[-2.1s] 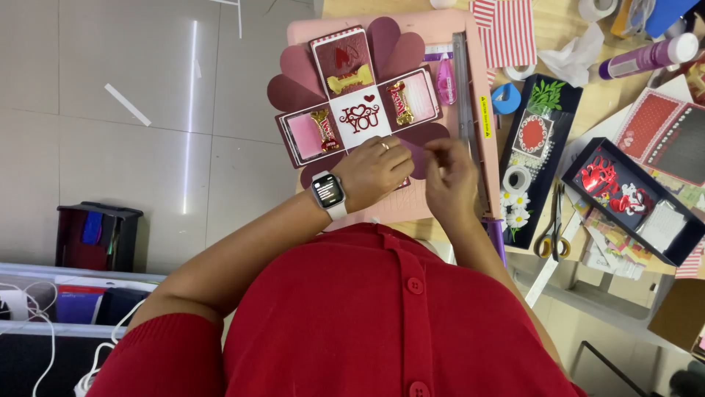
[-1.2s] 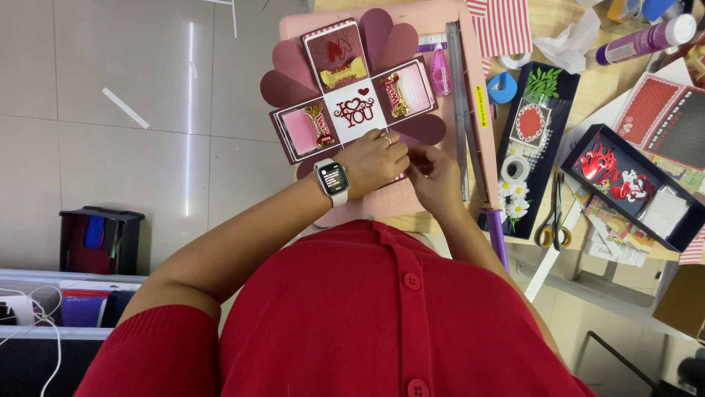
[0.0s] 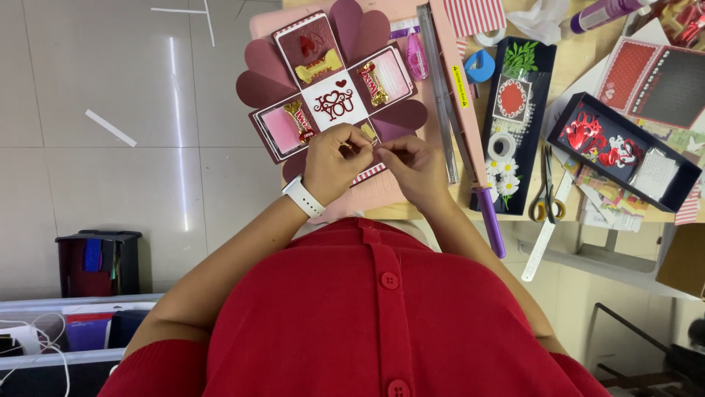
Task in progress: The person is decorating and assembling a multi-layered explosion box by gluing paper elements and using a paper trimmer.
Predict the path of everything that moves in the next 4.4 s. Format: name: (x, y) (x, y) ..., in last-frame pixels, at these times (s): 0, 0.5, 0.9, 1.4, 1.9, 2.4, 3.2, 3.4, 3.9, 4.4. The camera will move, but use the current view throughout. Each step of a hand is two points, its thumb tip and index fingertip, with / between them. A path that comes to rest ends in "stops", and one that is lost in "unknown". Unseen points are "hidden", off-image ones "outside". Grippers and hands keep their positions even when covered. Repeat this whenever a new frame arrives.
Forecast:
small gold outline heart: (374, 147) (377, 150) (377, 151) (378, 152) (376, 149) (375, 146) (374, 141) (374, 141) (371, 141) (389, 153)
left hand: (370, 147)/(368, 148) (375, 155)/(370, 159) (374, 156)/(368, 161) (374, 158)/(369, 162) (372, 154)/(367, 159) (371, 147)/(368, 154) (368, 141)/(364, 146) (371, 140)/(365, 145) (366, 141)/(367, 142) (385, 160)/(379, 159)
right hand: (380, 151)/(381, 145) (381, 153)/(381, 148) (381, 156)/(383, 149) (383, 154)/(384, 151) (382, 153)/(380, 149) (380, 147)/(379, 150) (380, 145)/(379, 143) (381, 143)/(380, 140) (406, 132)/(404, 132) (488, 130)/(489, 104)

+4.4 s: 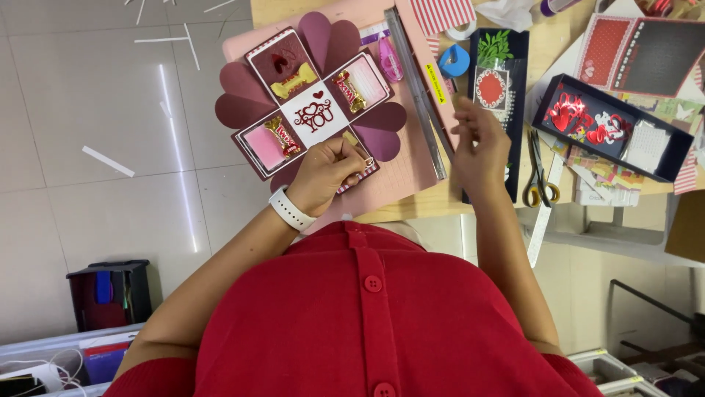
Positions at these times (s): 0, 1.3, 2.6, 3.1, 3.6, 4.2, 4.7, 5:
white craft glue bottle with red cap: hidden hidden outside outside outside (440, 79) (416, 87) (410, 86)
small gold outline heart: (369, 161) (384, 169) (347, 133) (313, 127) (301, 129) (334, 126) stops
left hand: (366, 168)/(360, 167) (385, 172)/(378, 170) (345, 132)/(345, 134) (309, 128)/(314, 133) (299, 128)/(300, 130) (330, 127)/(329, 126) stops
right hand: (465, 126)/(462, 101) (387, 161)/(385, 165) (467, 43)/(459, 36) outside outside (428, 99)/(460, 32) (400, 102)/(431, 42) (394, 100)/(426, 45)

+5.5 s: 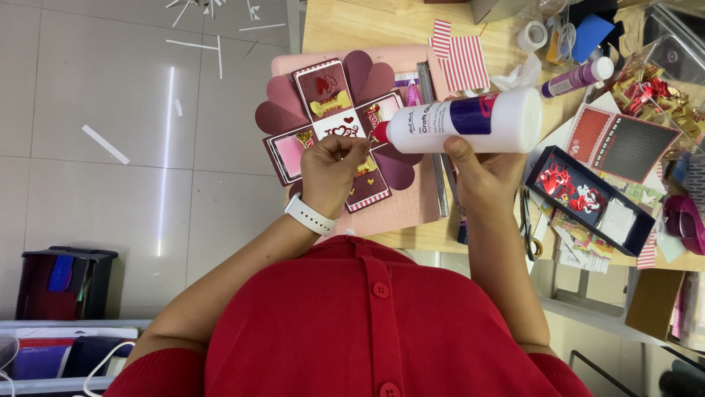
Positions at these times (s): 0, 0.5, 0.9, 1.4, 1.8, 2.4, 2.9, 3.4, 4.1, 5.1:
white craft glue bottle with red cap: (458, 124) (459, 124) (463, 126) (463, 127) (468, 128) (463, 133) (462, 141) (466, 140) (466, 129) outside
left hand: (370, 141)/(367, 142) (371, 142)/(368, 143) (370, 142)/(369, 142) (370, 142)/(369, 142) (368, 140)/(367, 141) (370, 141)/(369, 141) (370, 145)/(369, 144) (373, 147)/(371, 146) (370, 148)/(370, 148) (355, 169)/(355, 164)
right hand: (442, 136)/(482, 94) (446, 136)/(489, 94) (449, 135)/(494, 93) (450, 135)/(495, 94) (457, 138)/(504, 100) (454, 145)/(497, 108) (449, 151)/(493, 112) (455, 150)/(504, 113) (466, 134)/(495, 101) unknown

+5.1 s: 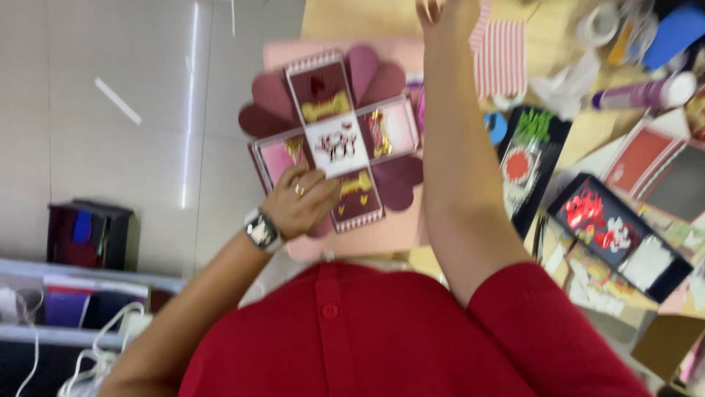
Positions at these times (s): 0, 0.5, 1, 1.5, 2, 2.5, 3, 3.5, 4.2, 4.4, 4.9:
left hand: (337, 190)/(337, 186) (331, 184)/(329, 177) (328, 173)/(327, 166) (335, 203)/(334, 200) (346, 223)/(348, 215) (342, 220)/(335, 214) (338, 215)/(333, 216) (340, 216)/(347, 213) (343, 215)/(355, 204) stops

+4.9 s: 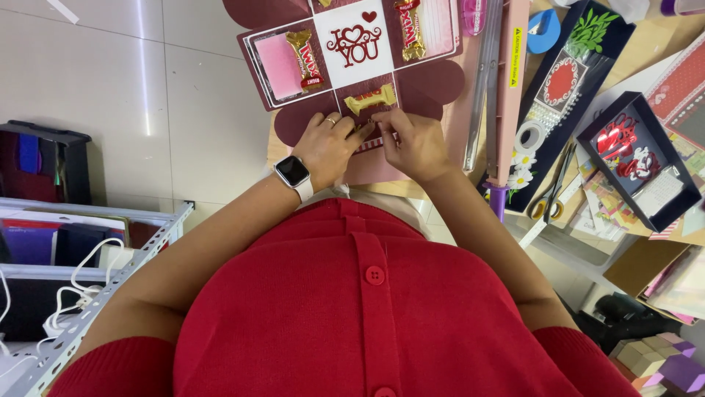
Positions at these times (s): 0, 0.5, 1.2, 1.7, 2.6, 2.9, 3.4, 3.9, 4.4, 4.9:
white craft glue bottle with red cap: outside outside outside outside outside outside outside outside (610, 1) (584, 20)
small solid gold heart: (388, 121) (388, 121) (388, 121) (383, 119) (387, 94) (367, 52) (350, 18) (351, 10) (383, 29) (368, 44)
left hand: (355, 146)/(374, 129) (351, 141)/(370, 120) (354, 144)/(372, 127) (357, 136)/(363, 125) (385, 98)/(383, 86) (366, 63)/(366, 50) (346, 30)/(354, 23) (348, 22)/(361, 8) (378, 43)/(393, 21) (364, 63)/(377, 36)
right hand: (381, 124)/(384, 127) (387, 139)/(380, 143) (400, 124)/(412, 129) (387, 120)/(402, 118) (462, 44)/(463, 51) outside outside outside (535, 38)/outside (514, 49)/outside

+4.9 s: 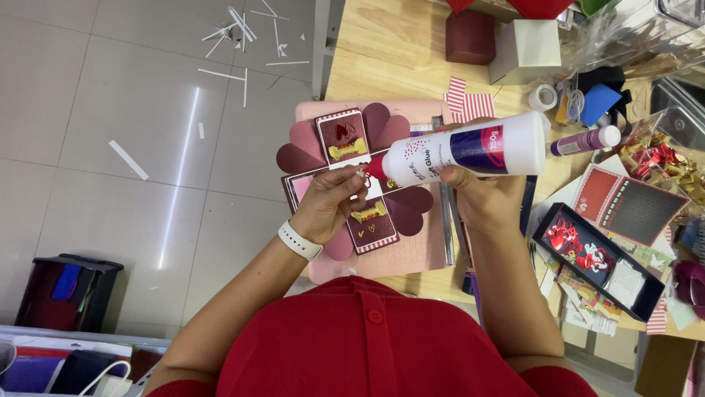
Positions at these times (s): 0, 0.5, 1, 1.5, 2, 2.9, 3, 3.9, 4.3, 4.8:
white craft glue bottle with red cap: (456, 152) (462, 158) (543, 139) (616, 143) (483, 153) (480, 158) (481, 160) (459, 81) (421, 67) (425, 63)
small solid gold heart: (360, 172) (364, 174) (358, 172) (361, 171) (376, 181) (379, 183) (379, 183) (369, 172) hidden hidden
left hand: (358, 182)/(365, 168) (361, 182)/(368, 170) (359, 181)/(365, 174) (361, 180)/(369, 174) (374, 186)/(381, 176) (378, 188)/(386, 180) (379, 188)/(386, 180) (370, 177)/(368, 171) (353, 176)/(347, 183) (346, 183)/(343, 190)
right hand: (426, 165)/(473, 117) (437, 169)/(473, 131) (516, 153)/(577, 112) (627, 158)/(643, 112) (472, 150)/(488, 114) (457, 158)/(487, 130) (458, 160)/(488, 131) (470, 59)/(467, 65) (432, 60)/(416, 60) (437, 67)/(419, 62)

